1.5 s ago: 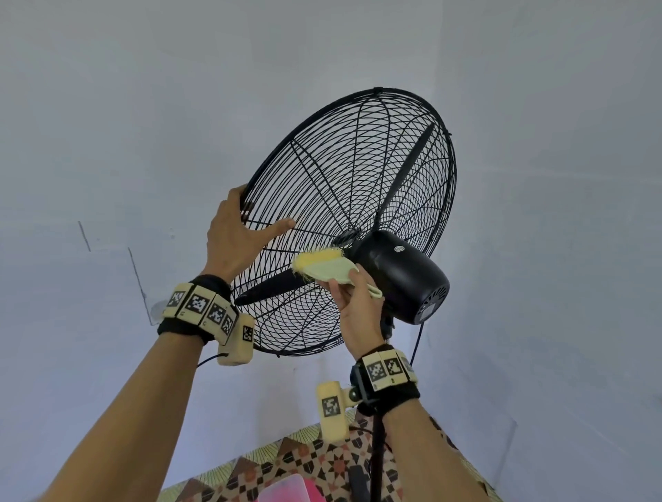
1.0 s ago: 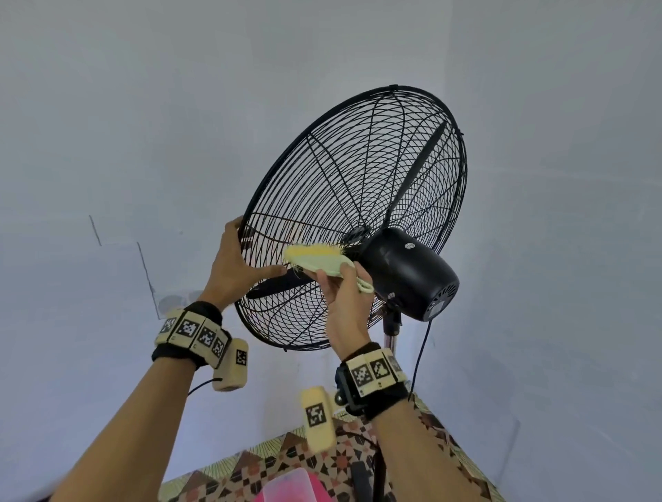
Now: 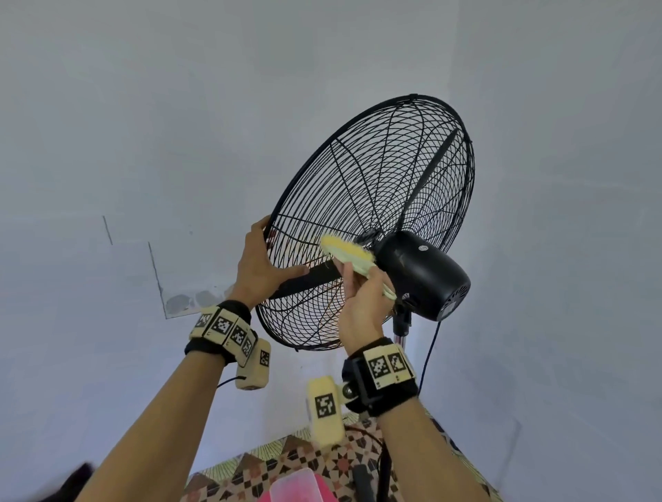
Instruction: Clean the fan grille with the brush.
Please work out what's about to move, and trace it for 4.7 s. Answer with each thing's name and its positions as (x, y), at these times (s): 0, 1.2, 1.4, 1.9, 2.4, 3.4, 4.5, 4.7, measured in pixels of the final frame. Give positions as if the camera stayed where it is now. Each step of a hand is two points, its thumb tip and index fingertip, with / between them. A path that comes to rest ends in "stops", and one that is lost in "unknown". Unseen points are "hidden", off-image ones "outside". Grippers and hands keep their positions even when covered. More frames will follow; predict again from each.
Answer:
pale green brush with yellow bristles: (349, 255) (280, 230) (305, 242) (298, 245) (318, 250) (306, 254) (270, 232) (249, 302)
left hand: (307, 269)/(270, 221) (308, 269)/(271, 238) (308, 268)/(269, 232) (307, 268)/(270, 230) (305, 269)/(268, 229) (264, 239)/(276, 232) (290, 311)/(271, 276) (291, 315)/(277, 290)
right hand: (366, 268)/(368, 262) (263, 211)/(260, 201) (279, 212)/(278, 206) (312, 253)/(296, 233) (343, 271)/(324, 252) (320, 266)/(317, 246) (265, 214)/(273, 211) (256, 304)/(251, 292)

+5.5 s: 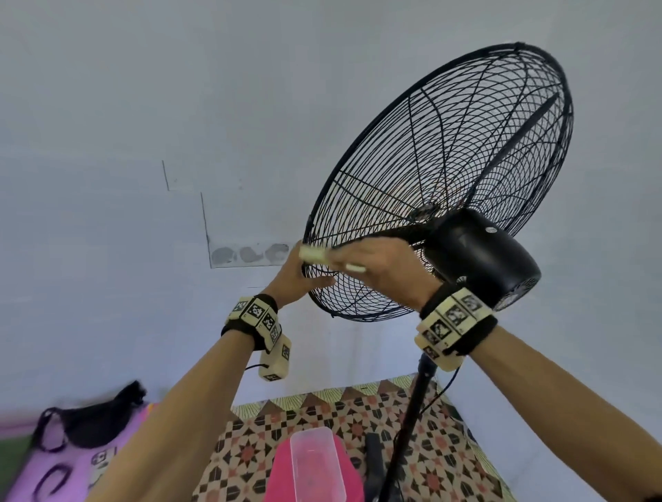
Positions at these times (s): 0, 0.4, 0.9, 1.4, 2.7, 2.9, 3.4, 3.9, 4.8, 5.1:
pale green brush with yellow bristles: (320, 256) (350, 214) (350, 254) (370, 231) (375, 257) (385, 233) (376, 250) (374, 266) (388, 267) (401, 246)
left hand: (338, 280)/(322, 251) (326, 277)/(322, 244) (348, 182)/(337, 189) (348, 184)/(336, 191) (347, 186)/(337, 191) (352, 191)/(337, 189) (361, 207)/(333, 190) (368, 214)/(333, 176) (366, 219)/(331, 180) (364, 219)/(329, 180)
right hand: (340, 266)/(333, 252) (373, 224)/(375, 200) (372, 289)/(354, 265) (385, 267)/(377, 245) (391, 282)/(383, 267) (390, 265)/(387, 247) (385, 283)/(379, 260) (388, 295)/(377, 272) (404, 296)/(390, 272) (408, 276)/(401, 252)

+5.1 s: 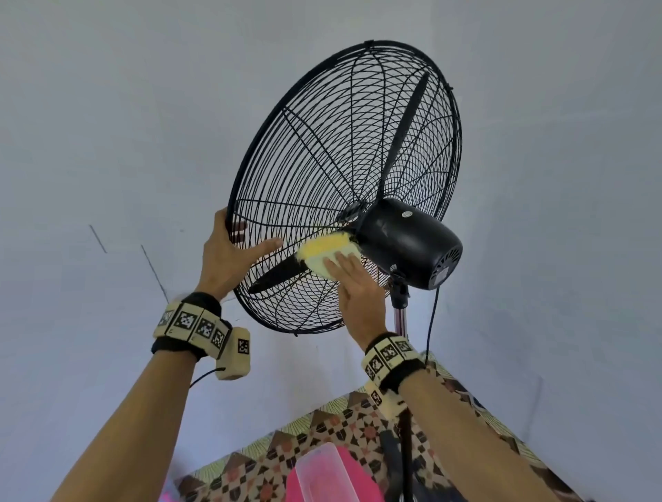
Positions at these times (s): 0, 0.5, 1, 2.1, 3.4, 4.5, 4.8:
pale green brush with yellow bristles: (328, 253) (333, 267) (337, 266) (356, 222) (355, 264) (329, 287) (312, 291)
right hand: (343, 280)/(330, 259) (351, 291)/(336, 271) (354, 287)/(339, 271) (365, 257)/(364, 234) (364, 268)/(371, 247) (355, 294)/(359, 277) (334, 300)/(341, 282)

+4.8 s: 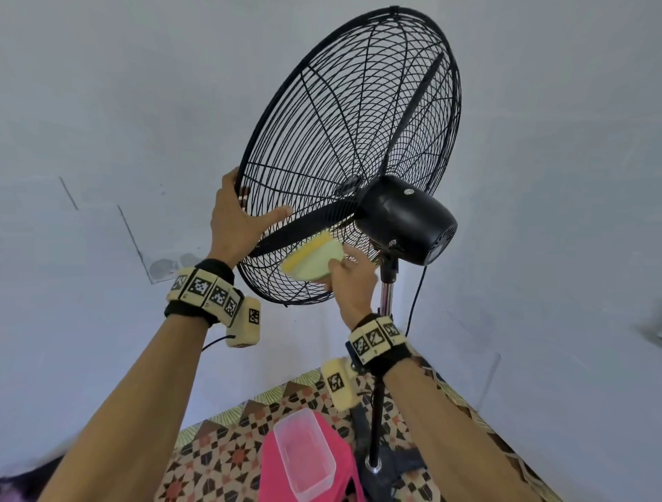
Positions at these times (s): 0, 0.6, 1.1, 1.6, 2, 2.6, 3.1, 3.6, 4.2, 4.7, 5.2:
pale green brush with yellow bristles: (313, 258) (310, 264) (306, 269) (304, 275) (290, 282) (249, 286) (286, 290) (298, 302) (294, 323) (268, 294) (274, 310)
black pedestal fan with wire grille: (354, 165) (349, 166) (341, 167) (335, 169) (328, 169) (326, 170) (323, 173) (320, 175) (326, 174) (324, 174) (331, 173)
left hand: (291, 207)/(242, 171) (279, 225)/(247, 197) (270, 231)/(247, 202) (260, 236)/(247, 204) (249, 238)/(248, 209) (247, 239)/(246, 211) (247, 242)/(248, 212) (247, 243)/(247, 215) (252, 241)/(248, 214) stops
right hand: (336, 267)/(343, 251) (334, 272)/(342, 255) (328, 282)/(339, 265) (318, 290)/(334, 274) (310, 296)/(325, 279) (247, 294)/(250, 286) (281, 300)/(285, 295) (293, 309)/(292, 307) (291, 333)/(296, 326) (262, 317)/(267, 303) (272, 327)/(275, 316)

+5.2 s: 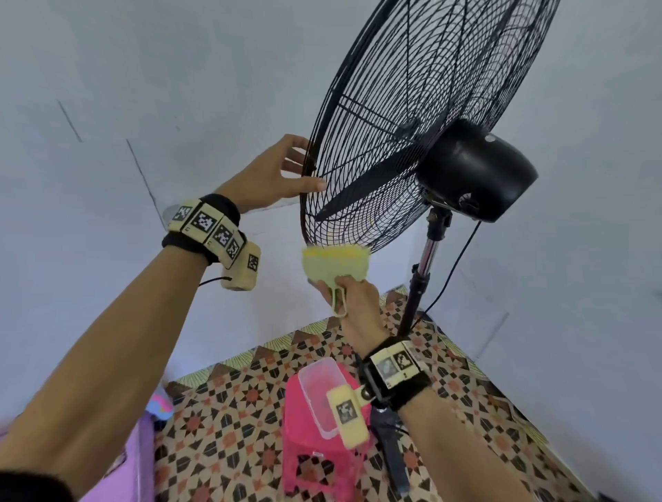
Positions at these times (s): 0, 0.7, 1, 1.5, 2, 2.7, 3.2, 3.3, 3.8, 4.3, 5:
pale green brush with yellow bristles: (335, 265) (344, 247) (366, 255) (362, 247) (373, 238) (380, 235) (390, 225) (388, 223) (379, 223) (382, 227) (398, 208)
black pedestal fan with wire grille: (426, 109) (448, 100) (454, 98) (450, 95) (451, 96) (450, 96) (448, 96) (448, 97) (447, 96) stops
left hand: (327, 184)/(314, 151) (351, 190)/(304, 158) (351, 192)/(302, 165) (348, 196)/(299, 171) (356, 190)/(304, 173) (353, 195)/(306, 176) (351, 195)/(304, 173) (351, 195)/(304, 174) (354, 195)/(305, 175) (358, 209)/(305, 176) (357, 212)/(304, 180)
right hand: (334, 282)/(334, 271) (349, 259)/(345, 247) (369, 269)/(362, 255) (369, 260)/(359, 248) (383, 241)/(380, 236) (384, 247)/(398, 223) (396, 252)/(396, 219) (387, 265)/(394, 215) (389, 232)/(384, 228) (395, 238)/(409, 217) (412, 220)/(426, 200)

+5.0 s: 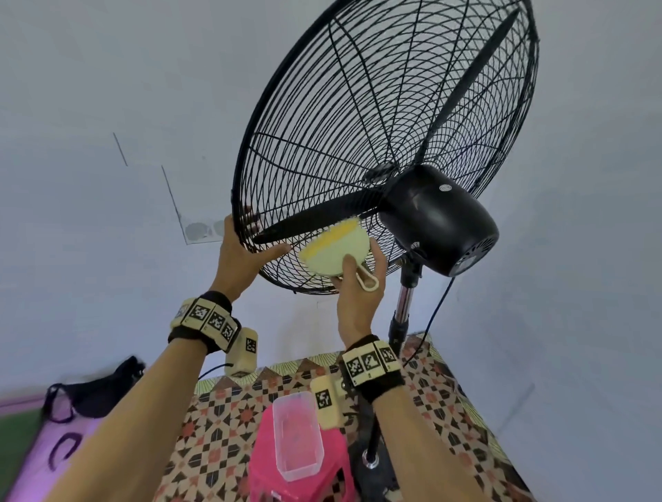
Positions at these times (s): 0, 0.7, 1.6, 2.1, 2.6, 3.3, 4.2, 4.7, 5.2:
pale green brush with yellow bristles: (336, 248) (348, 261) (356, 260) (361, 251) (362, 243) (365, 258) (367, 249) stops
right hand: (348, 262)/(369, 244) (355, 268)/(375, 252) (367, 268)/(385, 252) (376, 260)/(392, 246) (379, 255)/(390, 240) (374, 268)/(373, 267) (380, 264)/(374, 262) (385, 262)/(389, 257) (381, 255)/(394, 238)

